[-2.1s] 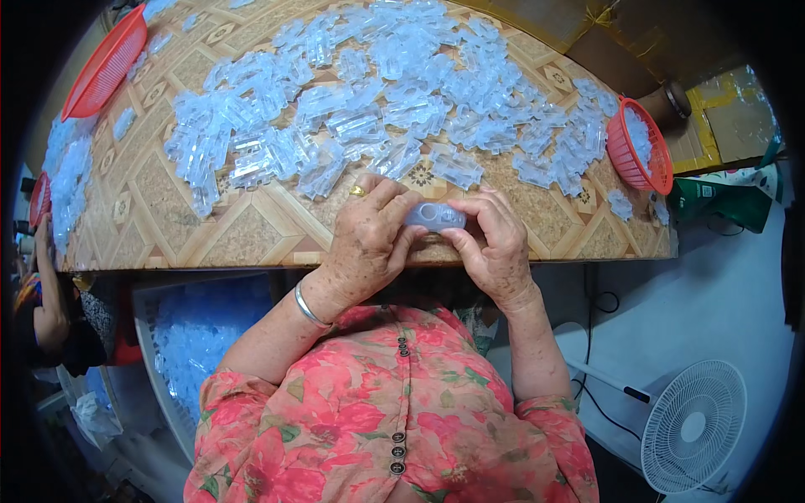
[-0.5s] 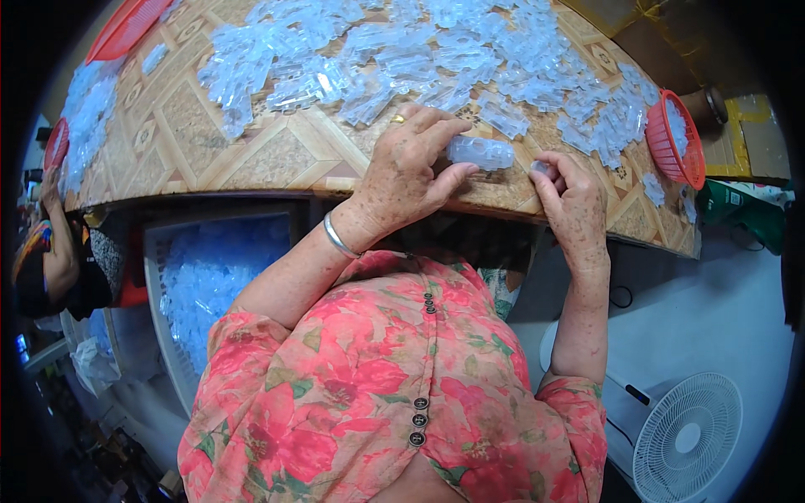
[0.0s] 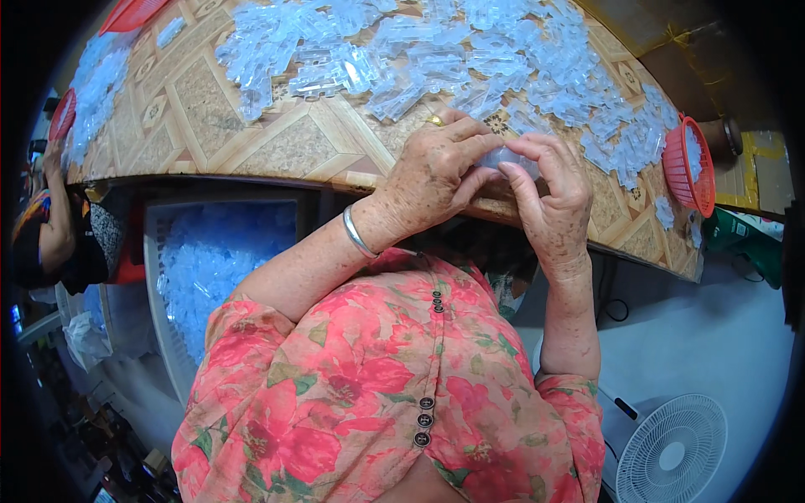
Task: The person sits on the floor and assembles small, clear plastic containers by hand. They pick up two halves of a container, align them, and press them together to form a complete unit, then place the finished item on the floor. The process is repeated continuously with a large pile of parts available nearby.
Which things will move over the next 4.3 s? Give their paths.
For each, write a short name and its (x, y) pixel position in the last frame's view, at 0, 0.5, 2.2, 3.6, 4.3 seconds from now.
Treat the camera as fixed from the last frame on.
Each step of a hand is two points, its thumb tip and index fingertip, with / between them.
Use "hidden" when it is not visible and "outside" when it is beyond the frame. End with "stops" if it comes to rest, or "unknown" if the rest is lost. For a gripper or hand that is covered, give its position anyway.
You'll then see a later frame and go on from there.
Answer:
clear plastic piece: (170, 31) (170, 31) (170, 31) outside outside
left hand: (491, 172)/(503, 139) (491, 167)/(498, 125) (233, 246)/(233, 237) outside outside
right hand: (510, 166)/(515, 147) (530, 160)/(545, 128) (522, 161)/(514, 151) (527, 196)/(525, 207) (527, 203)/(528, 212)

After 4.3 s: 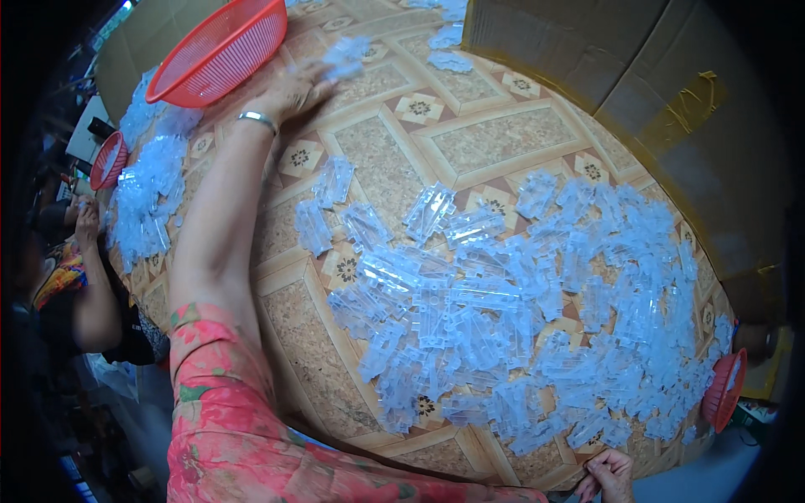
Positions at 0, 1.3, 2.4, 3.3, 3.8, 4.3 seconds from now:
clear plastic case half: hidden hidden (625, 436) (588, 424) (598, 451) (590, 463)
left hand: (337, 87)/(331, 70) (444, 88)/(435, 66) (393, 246)/(356, 197) (559, 464)/(581, 439) (590, 469)/(608, 434) (593, 467)/(597, 449)
right hand: (589, 462)/(587, 468) (584, 465)/(581, 469) (587, 465)/(589, 456) (577, 444)/(614, 411) (593, 469)/(622, 443) (632, 450)/(652, 433)

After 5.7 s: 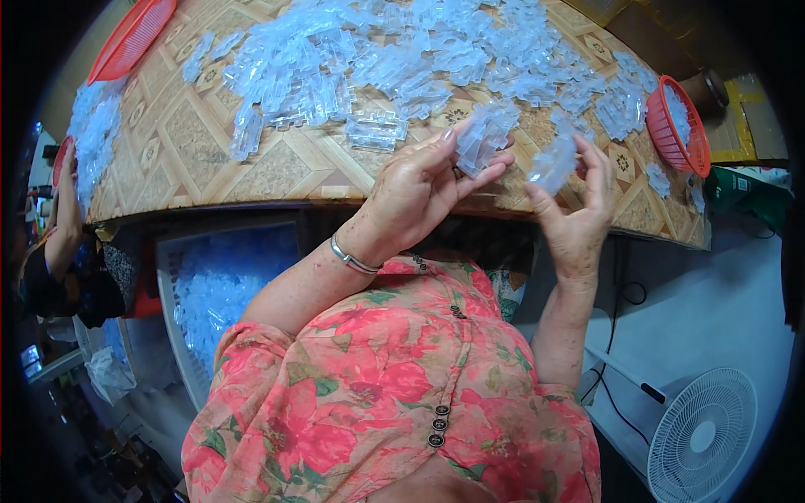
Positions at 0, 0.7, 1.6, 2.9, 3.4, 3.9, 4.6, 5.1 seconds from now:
clear plastic case half: (482, 138) (470, 134) (481, 154) (473, 162) stops
clear plastic case half: (553, 163) (587, 174) (564, 168) (562, 169) (542, 175) (541, 175) (540, 159) (545, 161)
clear plastic case half: hidden hidden hidden (440, 84) (487, 115) (488, 129) (478, 134) (484, 139)
left hand: (448, 125)/(486, 121) (482, 161)/(480, 116) (482, 178)/(463, 135) (434, 69)/(448, 71) (493, 138)/(495, 116) (470, 122)/(487, 97) (439, 114)/(482, 111) (453, 123)/(489, 112)
right hand: (525, 181)/(575, 137) (620, 184)/(576, 148) (604, 171)/(551, 146) (604, 175)/(550, 146) (604, 178)/(516, 137) (600, 174)/(517, 139) (587, 168)/(527, 139) (595, 181)/(543, 134)

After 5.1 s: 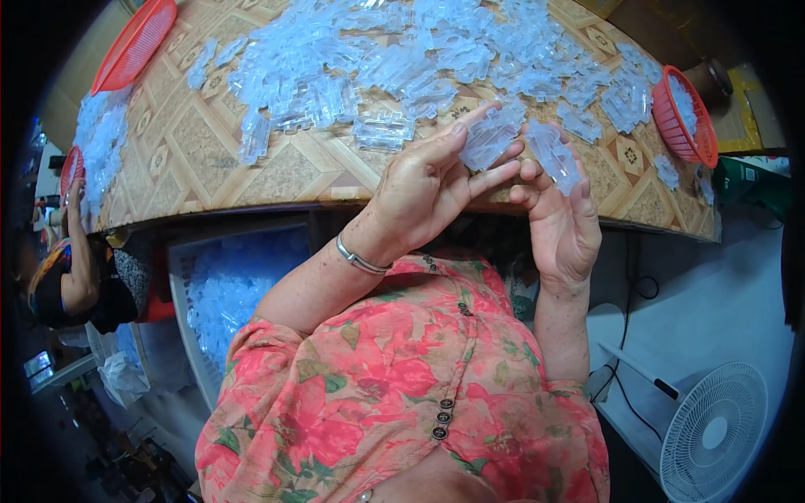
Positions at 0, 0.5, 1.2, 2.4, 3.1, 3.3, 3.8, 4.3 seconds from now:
clear plastic case half: (552, 156) (565, 145) (446, 151) hidden hidden hidden hidden hidden
clear plastic case half: (491, 136) (464, 125) (339, 109) (473, 135) (463, 126) (461, 125) (464, 129) (471, 132)
left hand: (458, 121)/(494, 109) (429, 108)/(468, 95) (298, 110)/(342, 84) (468, 126)/(482, 103) (469, 137)/(471, 100) (457, 129)/(465, 103) (479, 147)/(472, 108) (432, 109)/(480, 104)
right hand: (603, 175)/(549, 129) (584, 149)/(581, 131) (335, 44)/(332, 25) (525, 144)/(521, 122) (469, 163)/(522, 95) (481, 165)/(521, 93) (484, 170)/(530, 92) (483, 166)/(540, 97)

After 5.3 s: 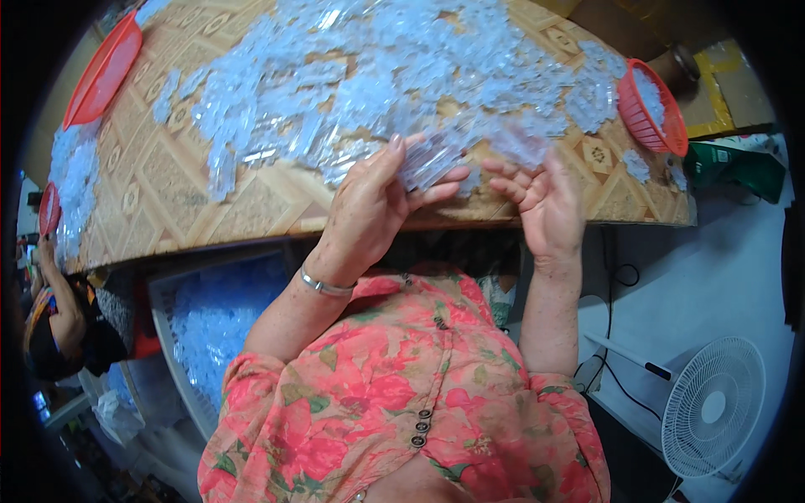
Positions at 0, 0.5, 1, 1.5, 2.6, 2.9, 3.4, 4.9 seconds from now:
clear plastic case half: (431, 160) (434, 158) (430, 164) (432, 171) (419, 166) (429, 168) (426, 155) (474, 186)
clear plastic case half: (518, 142) (502, 145) (499, 150) (499, 157) (530, 150) (530, 150) hidden hidden
clear plastic case half: hidden hidden hidden hidden hidden hidden (598, 115) (483, 176)
left hand: (392, 133)/(437, 133) (393, 133)/(439, 135) (391, 133)/(440, 139) (391, 134)/(443, 148) (381, 132)/(434, 143) (388, 132)/(441, 141) (385, 129)/(440, 126) (457, 183)/(479, 142)
right hand: (549, 147)/(512, 130) (545, 142)/(508, 128) (540, 144)/(504, 130) (538, 146)/(502, 133) (594, 102)/(607, 108) (580, 94)/(599, 90) (590, 120)/(612, 112) (461, 220)/(501, 140)

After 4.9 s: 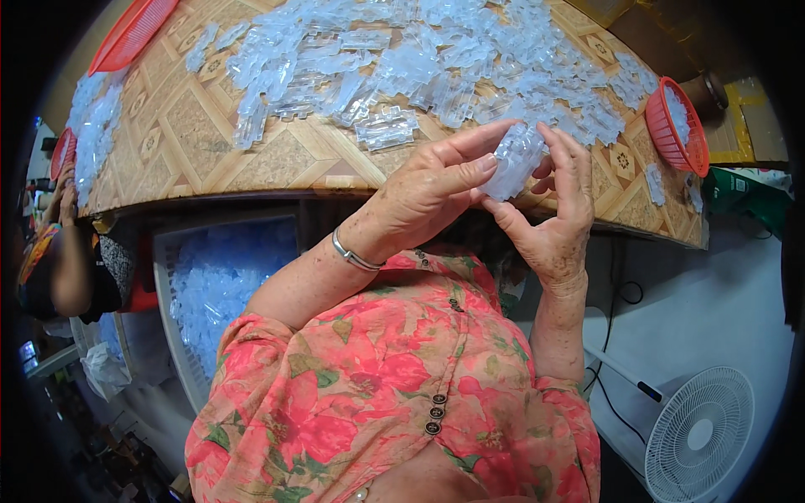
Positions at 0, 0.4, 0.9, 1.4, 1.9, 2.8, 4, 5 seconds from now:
clear plastic case half: (509, 163) (515, 166) (517, 163) (516, 163) (521, 165) (509, 158) (506, 157) (486, 159)
clear plastic case half: (518, 157) (519, 162) (520, 160) (519, 161) (523, 163) (511, 155) (508, 155) (488, 156)
left hand: (496, 155)/(518, 124) (503, 165)/(528, 129) (502, 165)/(525, 128) (501, 173)/(521, 127) (504, 174)/(523, 129) (504, 188)/(519, 125) (485, 160)/(505, 129) (492, 189)/(496, 134)
right hand: (490, 198)/(541, 125) (488, 197)/(542, 123) (486, 196)/(541, 125) (480, 194)/(542, 129) (479, 193)/(542, 138) (482, 192)/(538, 135) (467, 183)/(533, 122) (447, 187)/(522, 124)

